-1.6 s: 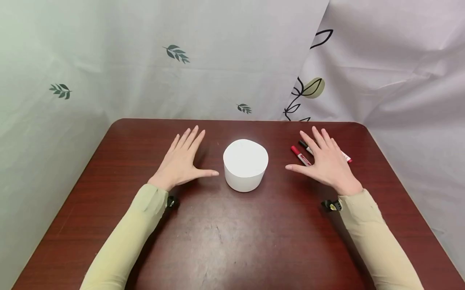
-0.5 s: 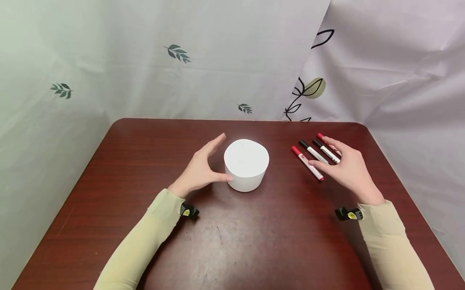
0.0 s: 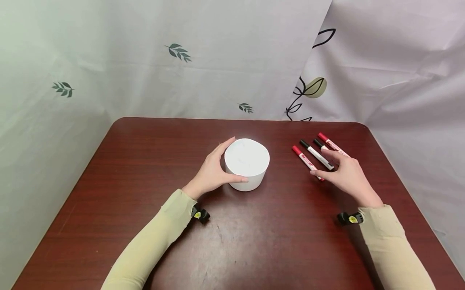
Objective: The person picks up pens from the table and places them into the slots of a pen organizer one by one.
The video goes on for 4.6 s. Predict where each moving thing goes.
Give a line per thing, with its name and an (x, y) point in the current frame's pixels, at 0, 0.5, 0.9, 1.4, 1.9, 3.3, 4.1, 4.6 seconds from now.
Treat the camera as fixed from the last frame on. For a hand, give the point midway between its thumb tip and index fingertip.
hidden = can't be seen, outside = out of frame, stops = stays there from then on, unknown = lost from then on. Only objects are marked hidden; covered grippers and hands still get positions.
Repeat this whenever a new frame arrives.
red-capped marker: (307, 163) (307, 161) (307, 161) (309, 154) (311, 137) (275, 155) (265, 160) (262, 148)
right hand: (316, 162) (314, 170) (314, 171) (320, 156) (323, 134) (280, 147) (265, 153) (283, 149)

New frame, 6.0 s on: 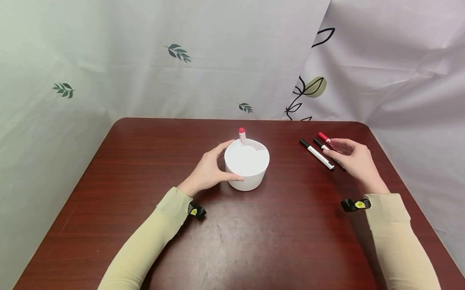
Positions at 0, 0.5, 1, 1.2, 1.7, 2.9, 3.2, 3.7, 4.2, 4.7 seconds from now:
black-capped marker: (318, 155) (318, 155) (317, 154) (317, 154) (317, 153) (312, 148) (308, 146) (302, 139) (295, 137) (285, 145)
right hand: (327, 146) (322, 158) (324, 161) (324, 161) (324, 160) (320, 145) (316, 142) (311, 135) (305, 131) (292, 137)

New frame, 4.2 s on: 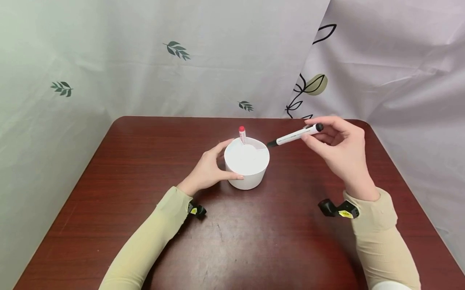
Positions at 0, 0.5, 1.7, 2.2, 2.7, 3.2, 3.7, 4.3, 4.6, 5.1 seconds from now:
red-capped marker: (243, 135) (243, 135) (243, 135) (243, 135) (227, 146) (228, 156) stops
black-capped marker: (295, 136) (285, 144) (265, 158) (264, 156) (250, 137) (239, 137) stops
right hand: (305, 130) (292, 136) (266, 151) (271, 147) (288, 144) (306, 136) (332, 130) (343, 138) (344, 145) (343, 154)

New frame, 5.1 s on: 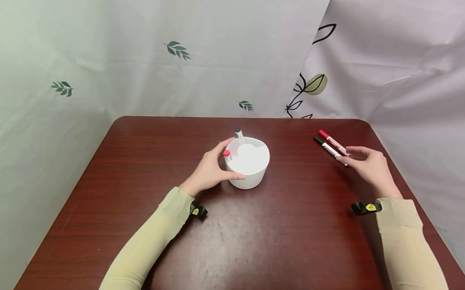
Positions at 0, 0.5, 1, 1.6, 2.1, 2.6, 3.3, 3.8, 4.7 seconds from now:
black-capped marker with printed label: (331, 151) (332, 151) (332, 151) (334, 151) (333, 148) (330, 143) (320, 139) (313, 135) (291, 133)
right hand: (343, 153) (339, 159) (339, 161) (341, 159) (345, 152) (345, 143) (335, 137) (328, 130) (305, 123)

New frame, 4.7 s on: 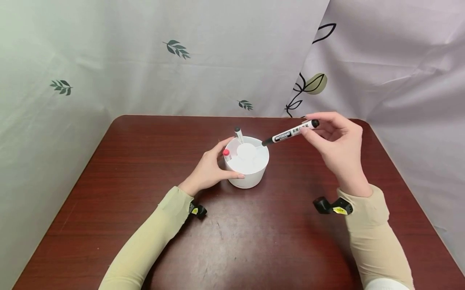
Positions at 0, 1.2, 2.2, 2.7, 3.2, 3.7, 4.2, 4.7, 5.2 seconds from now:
black-capped marker with printed label: (291, 133) (264, 152) (241, 135) stops
red-capped marker: (332, 142) (332, 142) (332, 142) (332, 142) (332, 142) (334, 144) (336, 141) (335, 136) (324, 130)
right hand: (305, 123) (264, 143) (322, 128) (347, 125) (342, 141) (343, 149) (345, 141) (343, 132) (333, 127)

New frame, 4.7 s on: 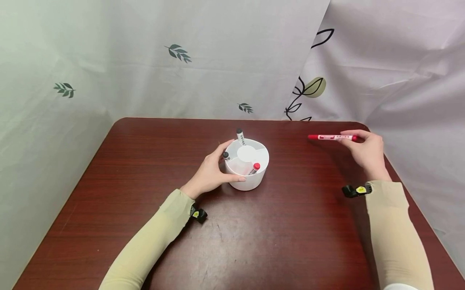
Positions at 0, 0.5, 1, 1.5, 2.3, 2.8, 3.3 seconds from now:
red-capped marker: (333, 138) (322, 132) (314, 129) (302, 130) (276, 147) (268, 152) (266, 153)
right hand: (342, 134) (331, 129) (324, 125) (311, 125) (279, 140) (264, 150) (262, 151)

